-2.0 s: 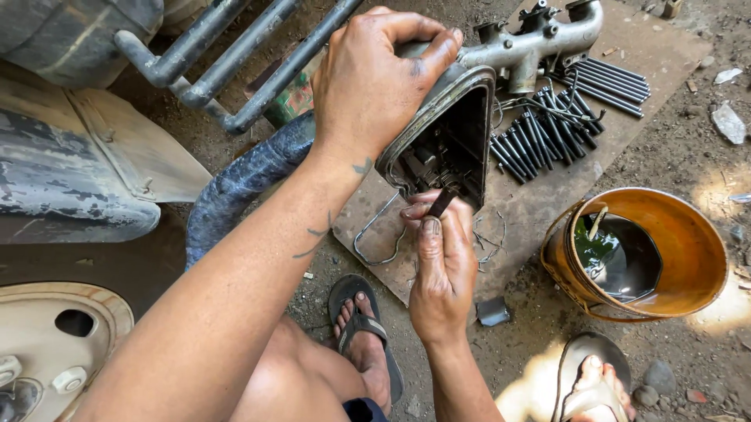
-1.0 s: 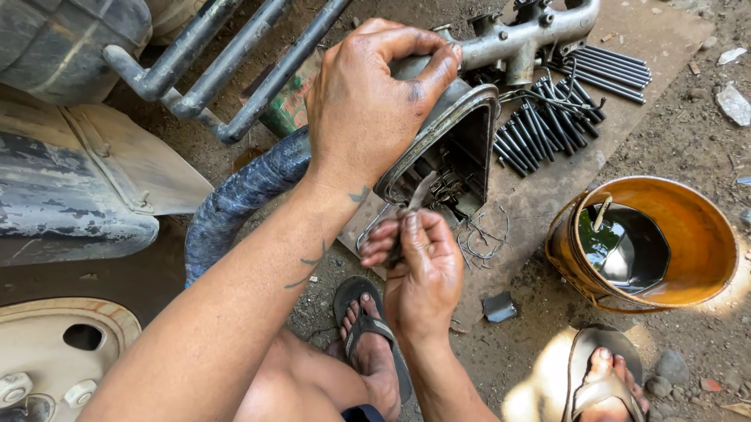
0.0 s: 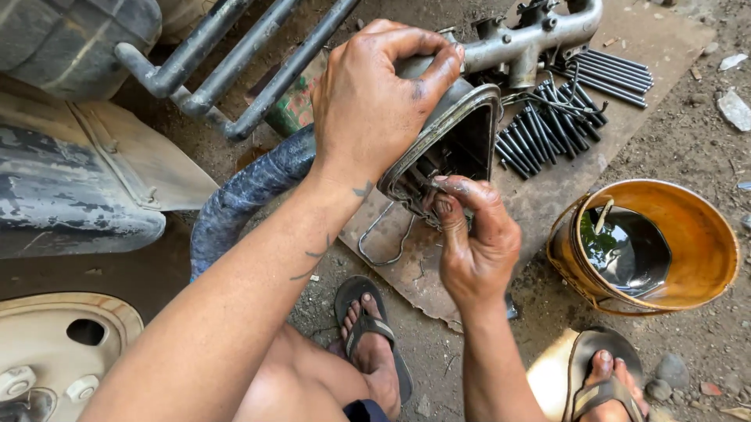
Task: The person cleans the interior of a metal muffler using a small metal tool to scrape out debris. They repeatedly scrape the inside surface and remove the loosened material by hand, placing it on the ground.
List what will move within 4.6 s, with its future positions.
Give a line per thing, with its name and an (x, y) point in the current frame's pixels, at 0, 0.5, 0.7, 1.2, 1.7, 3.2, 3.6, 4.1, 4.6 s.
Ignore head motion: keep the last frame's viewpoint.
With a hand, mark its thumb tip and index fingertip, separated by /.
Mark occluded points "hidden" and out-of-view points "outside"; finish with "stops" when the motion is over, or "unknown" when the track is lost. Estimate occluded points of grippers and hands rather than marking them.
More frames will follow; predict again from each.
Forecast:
metal engine cover (muffler): (446, 135) (447, 128) (446, 125) (442, 122) (446, 122) (465, 171) (475, 172) stops
small metal scraper blade: (429, 195) (416, 182) (411, 187) (408, 184) (407, 188) (381, 251) (388, 248) (396, 255) (412, 243)
left hand: (457, 55)/(453, 52) (458, 51)/(455, 49) (460, 54)/(456, 50) (456, 53)/(449, 49) (460, 53)/(453, 49) (478, 116)/(479, 111) (468, 121)/(469, 118) (464, 122)/(464, 118) (477, 127)/(478, 119)
right hand: (445, 199)/(442, 184) (447, 176)/(434, 176) (455, 172)/(417, 181) (435, 178)/(412, 182) (428, 184)/(409, 194) (381, 273)/(387, 267) (385, 265)/(400, 294) (393, 268)/(409, 292) (423, 245)/(420, 239)

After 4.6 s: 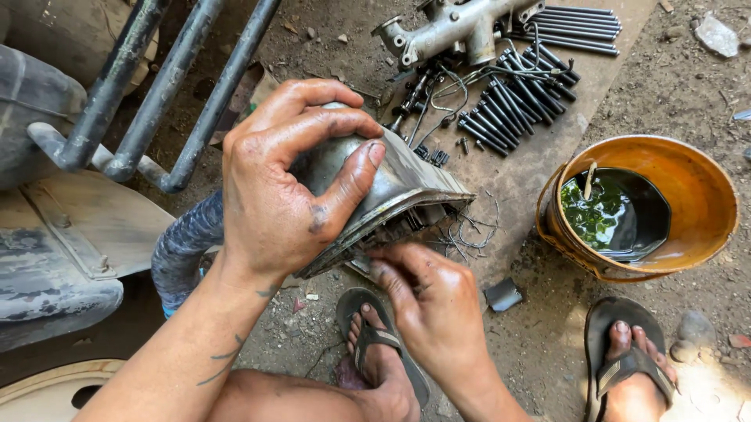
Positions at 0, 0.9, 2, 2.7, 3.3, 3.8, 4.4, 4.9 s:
small metal scraper blade: (364, 265) (363, 267) (358, 265) (357, 264) (349, 266) (357, 264) (347, 267) (335, 273)
left hand: (376, 144)/(378, 134) (377, 136)/(379, 128) (384, 135)/(382, 125) (374, 129)/(373, 123) (380, 125)/(379, 119) (387, 127)/(384, 120) (383, 125)/(382, 119) (377, 121)/(379, 118)
right hand: (375, 266)/(372, 259) (385, 262)/(370, 263) (373, 267)/(372, 265) (373, 274)/(370, 265) (364, 280)/(363, 280) (372, 270)/(367, 275) (362, 276)/(358, 281) (344, 283)/(337, 289)

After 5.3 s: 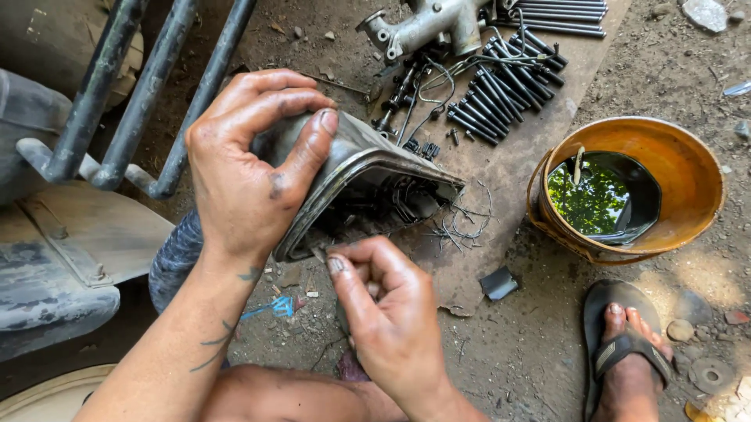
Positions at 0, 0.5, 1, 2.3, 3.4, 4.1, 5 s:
metal engine cover (muffler): (358, 176) (363, 178) (364, 175) (345, 160) (371, 207) (321, 176) (296, 100)
small metal scraper blade: (320, 256) (313, 262) (319, 261) (467, 202) (500, 135) (398, 154) (424, 122)
left hand: (327, 110)/(333, 109) (339, 111)/(342, 110) (338, 108)/(342, 106) (383, 89)/(355, 78) (410, 69)/(402, 94) (306, 103)/(310, 114) (404, 12)/(388, 16)
right hand: (334, 264)/(331, 269) (326, 268)/(318, 273) (333, 265)/(331, 270) (477, 180)/(481, 170) (474, 127)/(469, 118) (405, 162)/(394, 137) (413, 135)/(410, 117)

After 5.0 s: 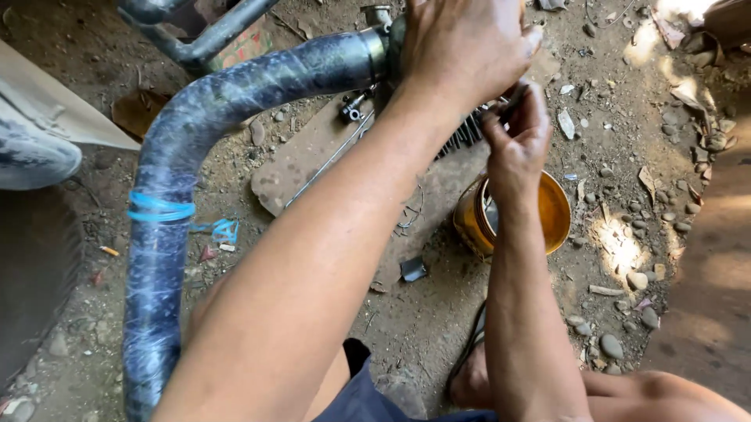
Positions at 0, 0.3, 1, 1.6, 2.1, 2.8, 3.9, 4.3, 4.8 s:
metal engine cover (muffler): (401, 47) (450, 128) (502, 92) (490, 99) (491, 102) (505, 104) (497, 103) (494, 106) (478, 107)
small metal scraper blade: (502, 110) (492, 107) (503, 95) (511, 85) (493, 101) (477, 130) (481, 121) (472, 121) (471, 123)
left hand: (538, 32)/(518, 28) (534, 13)/(514, 43) (511, 67)/(514, 58) (513, 52)/(496, 64) (517, 56)/(498, 69) (505, 93)/(507, 75) (492, 99)/(498, 79) (486, 98)/(493, 80) (470, 84)/(478, 65)
right hand: (483, 117)/(499, 102) (478, 120)/(477, 105) (506, 102)/(513, 92) (523, 98)/(515, 89) (494, 101)/(494, 102) (485, 132)/(489, 127) (484, 125)/(481, 121) (475, 124)/(471, 119) (473, 127)/(472, 121)

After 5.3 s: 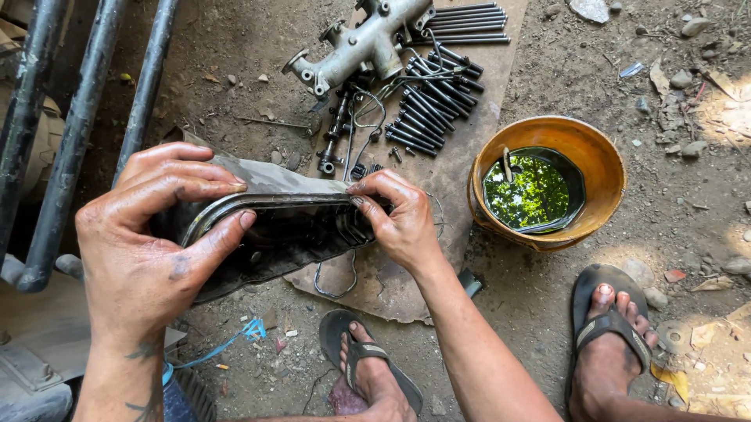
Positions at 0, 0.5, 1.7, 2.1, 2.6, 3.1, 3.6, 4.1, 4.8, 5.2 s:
small metal scraper blade: (350, 195) (349, 203) (348, 196) (353, 221) (402, 208) (356, 193) (395, 203) (414, 233) (404, 208) (406, 208)
left hand: (250, 205)/(235, 191) (254, 210)/(239, 196) (243, 198)/(224, 186) (246, 196)/(226, 186) (238, 187)/(220, 179) (260, 186)/(245, 172) (266, 189)/(249, 171) (257, 183)/(238, 164) (276, 175)/(266, 157) (257, 176)/(243, 169)
right hand: (361, 203)/(353, 195) (363, 202)/(353, 199) (347, 205)/(350, 193) (341, 205)/(340, 200) (428, 215)/(413, 221) (350, 197)/(355, 183) (391, 211)/(398, 196) (413, 241)/(419, 237) (400, 213)/(398, 205) (405, 210)/(399, 212)

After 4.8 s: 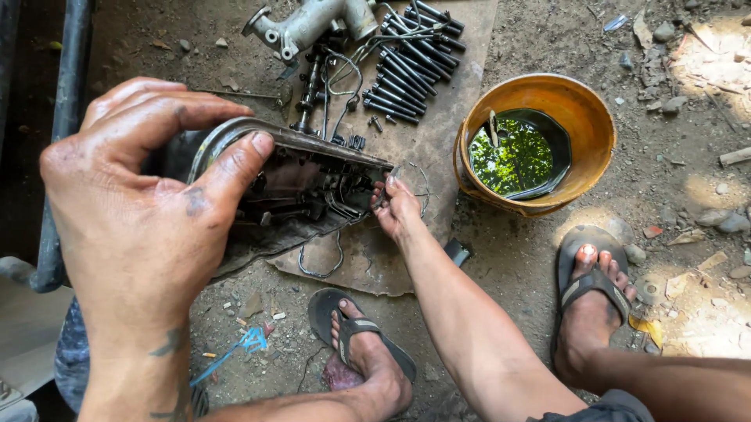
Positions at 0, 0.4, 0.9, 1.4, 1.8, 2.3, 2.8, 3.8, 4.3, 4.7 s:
metal engine cover (muffler): (279, 188) (273, 189) (265, 193) (266, 188) (257, 194) (248, 198) (252, 194) (257, 200) stops
small metal scraper blade: (391, 176) (392, 177) (394, 170) (389, 170) (394, 174) (390, 164) (384, 163) (383, 174) (378, 165) (382, 163)
left hand: (258, 138)/(245, 116) (235, 141)/(217, 132) (233, 156)/(215, 140) (221, 146)/(199, 132) (202, 156)/(178, 141) (193, 156)/(170, 144) (197, 154)/(170, 142) (202, 152)/(178, 142) (204, 149)/(177, 139) (219, 144)/(197, 138)
right hand: (387, 182)/(384, 173) (391, 178)/(385, 181) (395, 168)/(387, 175) (385, 175)/(377, 179) (390, 176)/(383, 178) (389, 166)/(382, 176) (383, 167)/(375, 176) (379, 176)/(372, 183) (378, 170)/(370, 178) (381, 169)/(372, 179)

